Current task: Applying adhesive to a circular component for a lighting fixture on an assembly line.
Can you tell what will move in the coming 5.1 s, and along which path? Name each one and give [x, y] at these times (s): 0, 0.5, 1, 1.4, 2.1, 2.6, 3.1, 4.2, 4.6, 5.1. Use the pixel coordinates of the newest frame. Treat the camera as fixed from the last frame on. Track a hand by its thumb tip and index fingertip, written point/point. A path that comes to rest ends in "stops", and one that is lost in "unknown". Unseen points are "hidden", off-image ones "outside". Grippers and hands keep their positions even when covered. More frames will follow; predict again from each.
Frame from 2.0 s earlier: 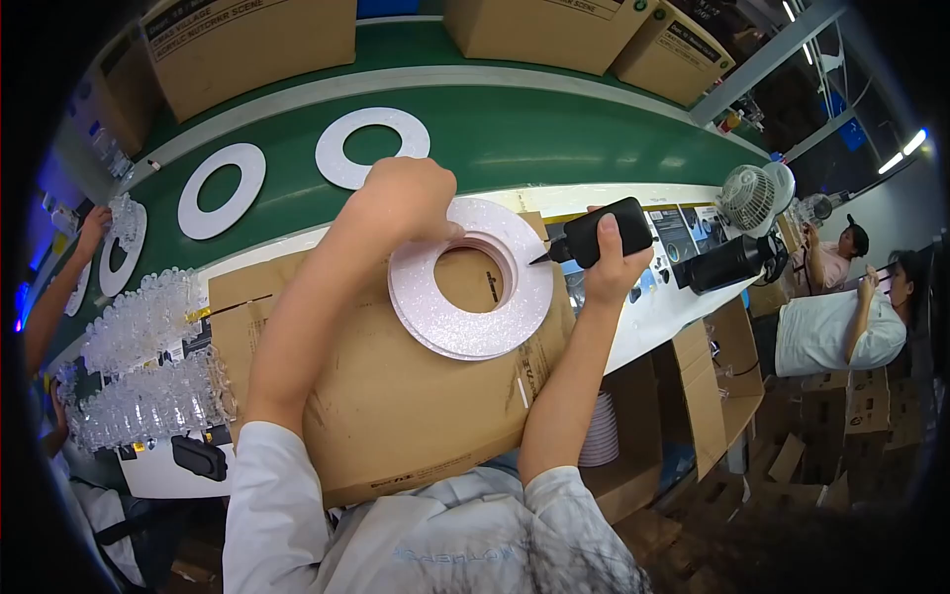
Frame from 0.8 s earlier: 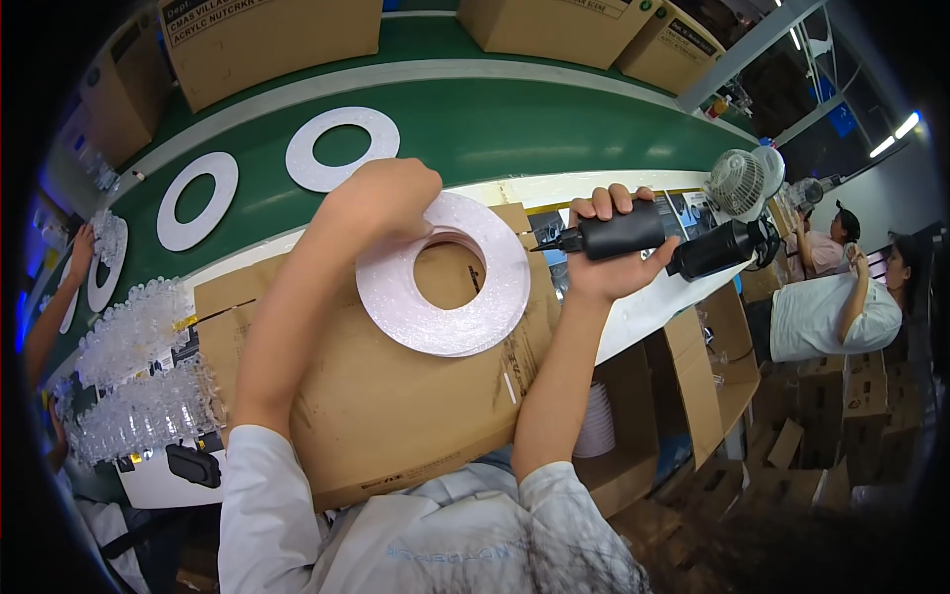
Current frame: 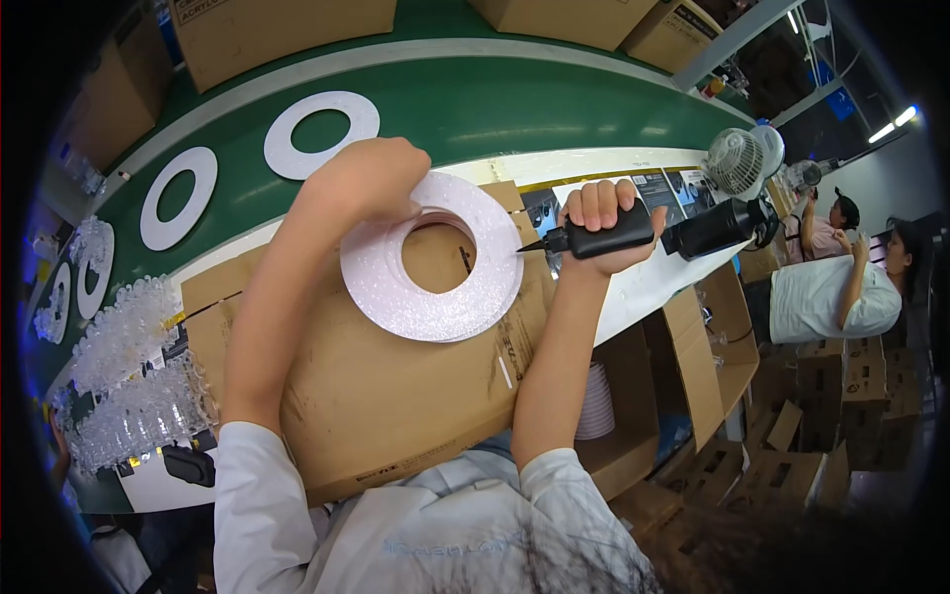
black glue bottle: [601, 232] [599, 231] [601, 229] [603, 230] [596, 229] [596, 229] [589, 232] [583, 226] stops
left hand: [403, 209]/[394, 188] [408, 210]/[394, 187] [398, 218]/[374, 195] [403, 205]/[397, 178] [406, 206]/[405, 170] [400, 218]/[370, 194] [409, 208]/[385, 189] [406, 216]/[377, 194] [415, 208]/[399, 188] [422, 215]/[387, 197]
right hand: [669, 209]/[628, 208] [663, 206]/[623, 210] [658, 204]/[626, 207] [664, 220]/[626, 215] [657, 213]/[617, 212] [659, 214]/[618, 213] [655, 215]/[614, 215] [645, 207]/[606, 205] [651, 212]/[611, 213] [639, 201]/[603, 207]

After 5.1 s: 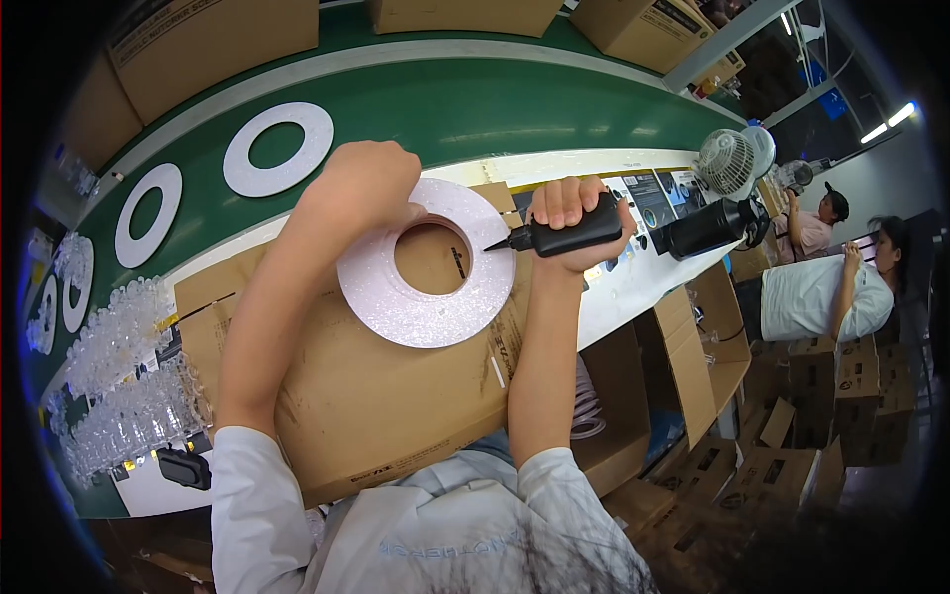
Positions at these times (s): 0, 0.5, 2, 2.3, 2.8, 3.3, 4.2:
black glue bottle: [572, 232] [578, 230] [590, 231] [589, 233] [592, 237] [576, 232] [580, 231]
left hand: [414, 216]/[380, 198] [390, 225]/[376, 202] [398, 214]/[378, 194] [394, 215]/[380, 195] [397, 211]/[385, 194] [407, 210]/[388, 195] [419, 215]/[403, 190]
right hand: [630, 202]/[594, 207] [636, 208]/[602, 210] [649, 215]/[613, 214] [647, 213]/[610, 214] [650, 217]/[618, 217] [636, 206]/[597, 211] [640, 212]/[605, 214]

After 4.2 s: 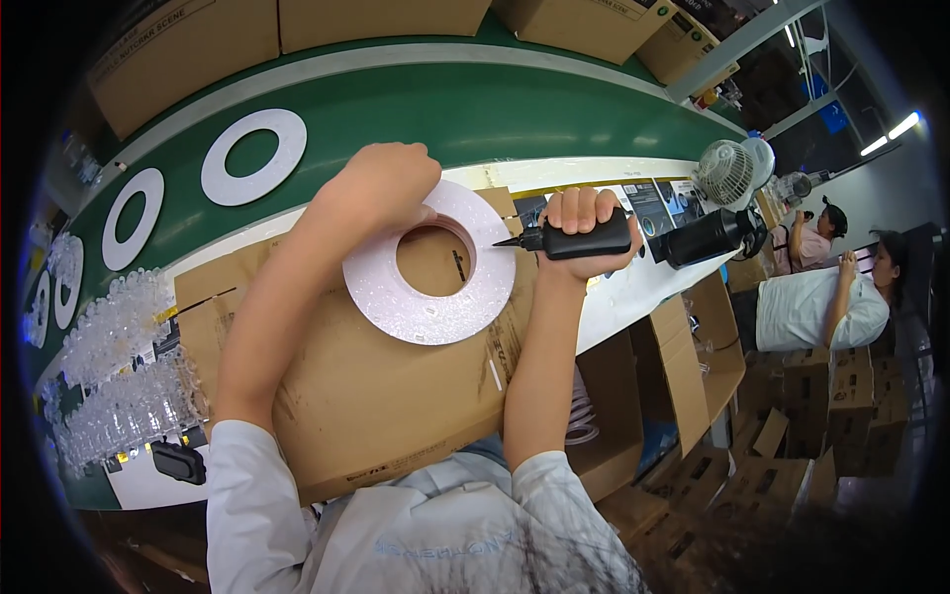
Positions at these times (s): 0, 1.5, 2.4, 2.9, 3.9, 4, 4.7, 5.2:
black glue bottle: [580, 238] [572, 237] [592, 240] [588, 238] [589, 241] [589, 241] [604, 244] [590, 241]
white glittery flat ring: [429, 258] [435, 260] [425, 259] [428, 259] [425, 257] [425, 257] [411, 217] [348, 128]
left hand: [422, 218]/[407, 192] [423, 209]/[407, 188] [404, 212]/[393, 192] [406, 222]/[392, 193] [404, 218]/[390, 189] [404, 217]/[391, 188] [380, 186]/[367, 175] [346, 130]/[320, 133]
right hand: [640, 220]/[605, 222] [634, 218]/[594, 220] [649, 229]/[618, 226] [646, 225]/[609, 224] [645, 219]/[609, 222] [645, 218]/[608, 221] [647, 226]/[625, 228] [633, 209]/[611, 218]

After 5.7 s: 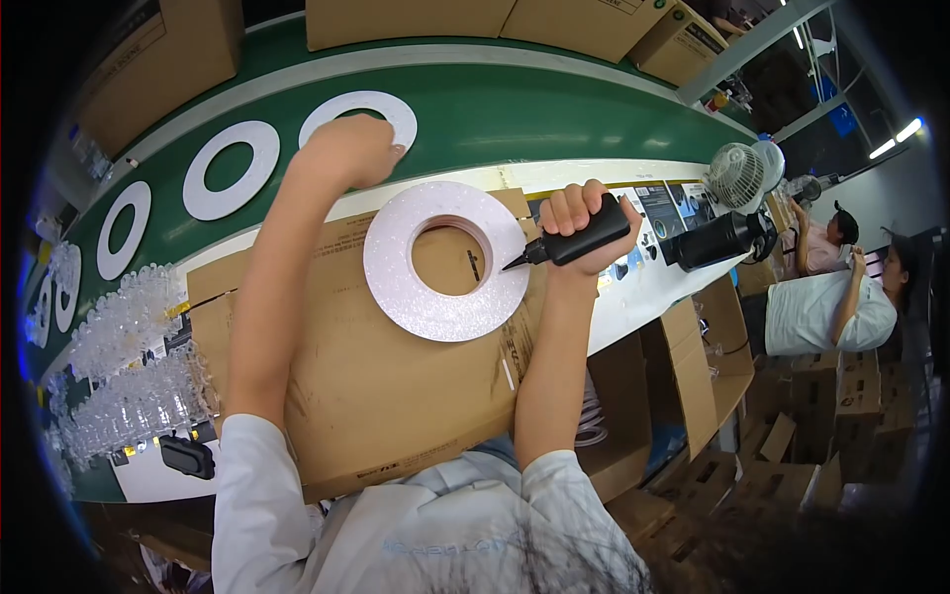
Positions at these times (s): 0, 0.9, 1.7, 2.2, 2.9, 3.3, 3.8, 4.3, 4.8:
black glue bottle: [580, 235] [582, 236] [563, 249] [557, 246] [571, 246] [562, 245] [558, 244] [587, 241] [583, 239]
white glittery flat ring: [447, 260] [446, 259] [445, 249] [444, 248] [434, 234] [431, 234] stops
left hand: [398, 154]/[375, 156] [436, 200]/[407, 177] [435, 212]/[408, 185] [435, 211]/[409, 185] [412, 197]/[391, 173] stops
right hand: [629, 200]/[597, 211] [629, 200]/[598, 214] [615, 203]/[580, 222] [604, 200]/[570, 221] [618, 203]/[586, 220] [607, 202]/[575, 219] [600, 198]/[567, 217] [641, 211]/[605, 218] [632, 206]/[598, 216]

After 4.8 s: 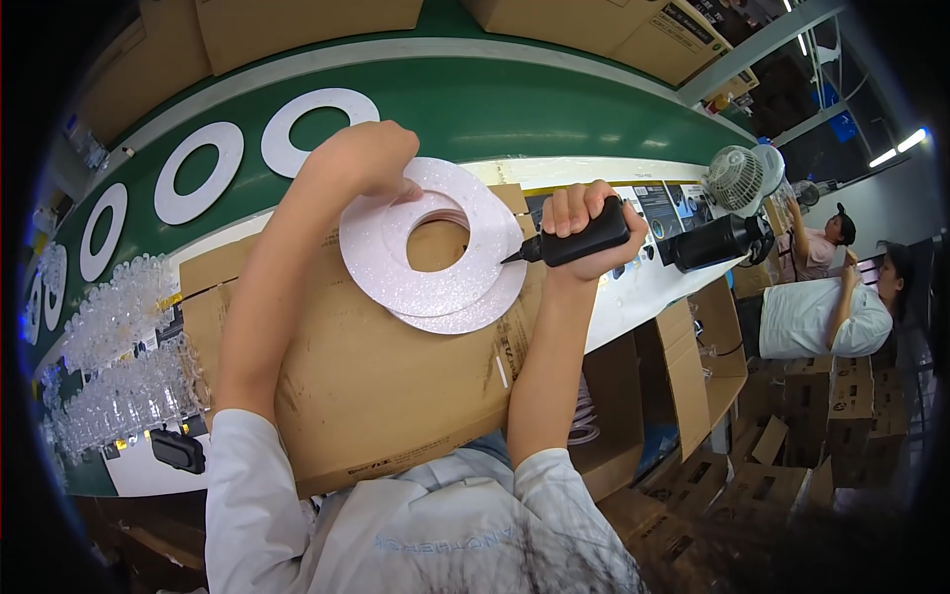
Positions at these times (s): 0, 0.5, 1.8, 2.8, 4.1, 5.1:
black glue bottle: [580, 236] [592, 232] [576, 232] [575, 231] [531, 154] [514, 162]
white glittery flat ring: [425, 235] [433, 243] [436, 262] stops
left hand: [408, 196]/[388, 172] [417, 200]/[398, 179] [422, 210]/[418, 193] [426, 213]/[426, 193] [524, 183]/[529, 127] [540, 135]/[512, 142]
right hand: [631, 205]/[597, 214] [650, 206]/[612, 211] [646, 205]/[600, 212] [637, 210]/[595, 213] [509, 195]/[517, 153] [457, 190]/[478, 163]

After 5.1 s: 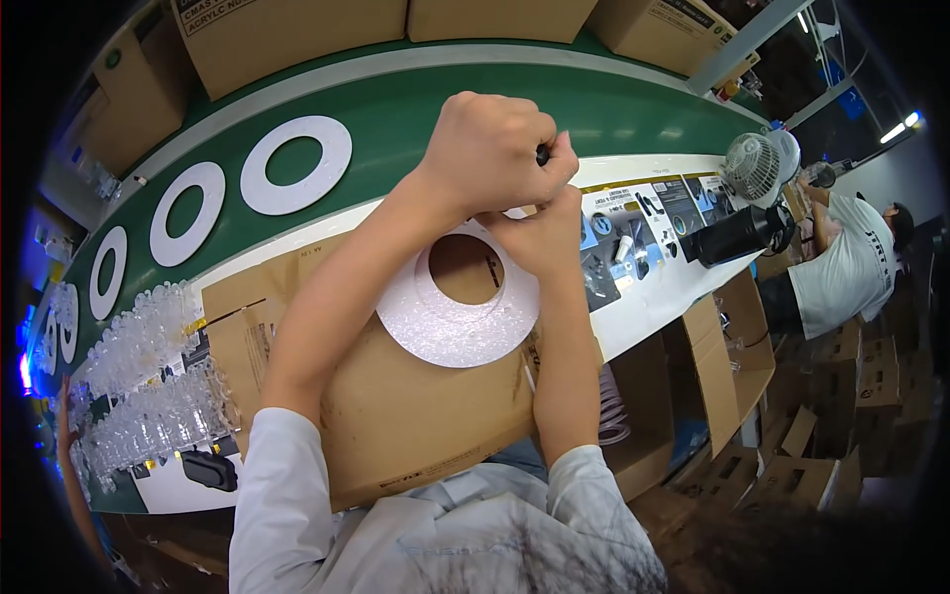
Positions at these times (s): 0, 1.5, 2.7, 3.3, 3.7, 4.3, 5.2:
black glue bottle: [530, 171] [535, 177] [533, 178] [538, 178] [538, 179] [564, 198] [585, 192]
left hand: [554, 142]/[527, 151] [557, 145]/[532, 156] [550, 147]/[526, 153] [555, 147]/[538, 153] [555, 149]/[533, 156] [597, 180]/[565, 175] [572, 215]/[573, 185]
right hand: [475, 202]/[494, 173] [484, 214]/[508, 178] [477, 197]/[517, 151] [498, 198]/[523, 163] [498, 196]/[531, 148] [517, 200]/[537, 185] [556, 195]/[560, 186]

